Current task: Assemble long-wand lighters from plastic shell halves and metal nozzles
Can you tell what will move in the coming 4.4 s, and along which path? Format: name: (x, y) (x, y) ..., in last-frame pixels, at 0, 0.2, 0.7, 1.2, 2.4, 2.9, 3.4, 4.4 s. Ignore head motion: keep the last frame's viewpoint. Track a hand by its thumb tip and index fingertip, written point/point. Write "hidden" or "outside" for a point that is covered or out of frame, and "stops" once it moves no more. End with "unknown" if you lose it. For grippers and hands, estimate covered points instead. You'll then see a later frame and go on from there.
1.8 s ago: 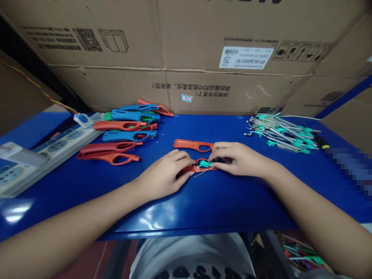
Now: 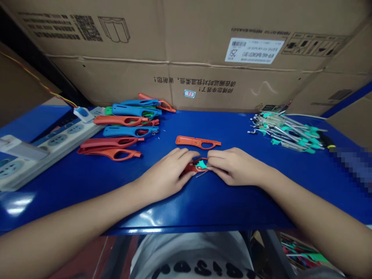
red lighter body with teal trigger and metal wand: (199, 166) (200, 166) (201, 164) (202, 165) (201, 165) (199, 166) (206, 162) (202, 162)
left hand: (194, 172)/(201, 160) (194, 172)/(202, 159) (198, 171)/(202, 158) (197, 167)/(197, 168) (198, 167)/(196, 168) (196, 172)/(197, 160) (194, 170)/(202, 162) (204, 167)/(204, 145)
right hand: (211, 168)/(212, 171) (212, 169)/(209, 172) (207, 167)/(205, 155) (208, 169)/(204, 162) (240, 126)/(236, 126) (259, 126)/(266, 130) unknown

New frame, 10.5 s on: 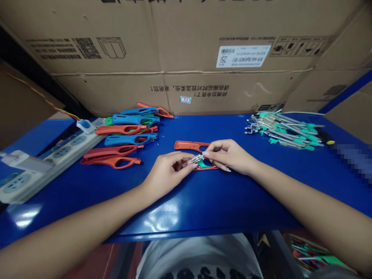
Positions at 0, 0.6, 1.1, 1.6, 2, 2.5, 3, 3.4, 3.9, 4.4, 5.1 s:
short thin metal rod piece: (196, 159) (195, 159) (196, 157) (197, 160) (190, 163) (193, 167) stops
left hand: (195, 166)/(197, 159) (196, 164)/(198, 159) (196, 163)/(198, 157) (197, 164)/(201, 160) (191, 167)/(191, 164) (192, 168)/(194, 167) (193, 170)/(195, 169) (193, 168)/(193, 168) (192, 170)/(194, 170) (193, 171)/(194, 170) (195, 175)/(197, 166)
right hand: (201, 155)/(206, 159) (203, 156)/(205, 158) (203, 155)/(207, 159) (202, 158)/(206, 161) (206, 147)/(206, 154) (206, 149)/(204, 155) (207, 169)/(197, 164) (207, 168)/(198, 164) (209, 172)/(196, 169) (209, 172)/(197, 169) (215, 166)/(213, 162)

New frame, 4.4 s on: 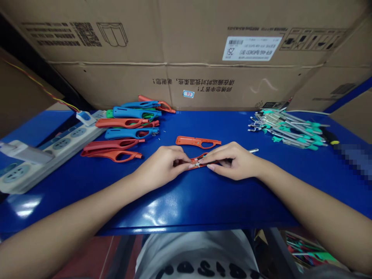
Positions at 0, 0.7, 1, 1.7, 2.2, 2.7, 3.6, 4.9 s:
red plastic shell half: (198, 142) (198, 142) (198, 142) (198, 142) (197, 142) (202, 144) (200, 151) (198, 157)
left hand: (194, 166)/(195, 166) (196, 171)/(199, 162) (197, 173)/(210, 165) (195, 170)/(208, 164) (191, 165)/(207, 162) (193, 163)/(204, 155) (188, 157)/(196, 147) (188, 164)/(192, 155)
right hand: (211, 168)/(199, 165) (217, 162)/(215, 158) (216, 163)/(216, 161) (218, 159)/(215, 160) (219, 146)/(211, 145) (220, 151)/(217, 150) (214, 147)/(204, 141) (206, 164)/(201, 153)

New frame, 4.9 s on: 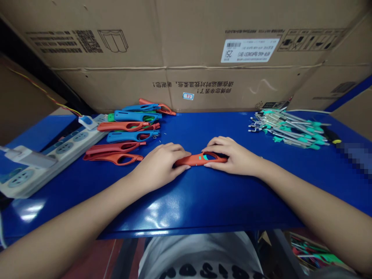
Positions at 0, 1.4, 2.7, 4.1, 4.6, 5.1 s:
right hand: (207, 166)/(202, 155) (207, 167)/(202, 156) (206, 169)/(202, 156) (226, 162)/(228, 165) (228, 158)/(227, 159) (224, 162)/(225, 164)

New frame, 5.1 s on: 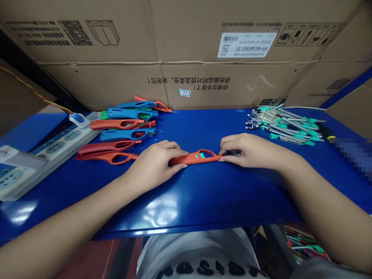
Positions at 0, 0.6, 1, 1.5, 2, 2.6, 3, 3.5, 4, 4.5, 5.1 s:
red lighter body with teal trigger and metal wand: (197, 161) (198, 161) (197, 161) (198, 156) (197, 153) (198, 156) (193, 155) (194, 157) (196, 150) (194, 153) (185, 146)
red plastic shell half: (195, 157) (196, 157) (196, 158) (198, 153) (197, 149) (197, 152) (193, 152) (193, 155) (196, 148) (194, 151) (185, 143)
left hand: (186, 164)/(189, 157) (186, 165)/(190, 157) (186, 165)/(189, 159) (190, 160)/(188, 154) (188, 155)/(186, 152) (193, 164)/(195, 148) (193, 162)/(189, 155) (193, 164)/(195, 153) (190, 156)/(190, 148) (190, 159)/(192, 151) (186, 150)/(185, 145)
right hand: (221, 160)/(222, 161) (221, 159)/(223, 162) (221, 158)/(225, 162) (217, 156)/(221, 156) (215, 154)/(214, 150) (215, 150)/(214, 149) (212, 154)/(210, 151) (208, 154)/(210, 156) (215, 149)/(215, 147) (213, 149)/(216, 153) (225, 139)/(223, 131)

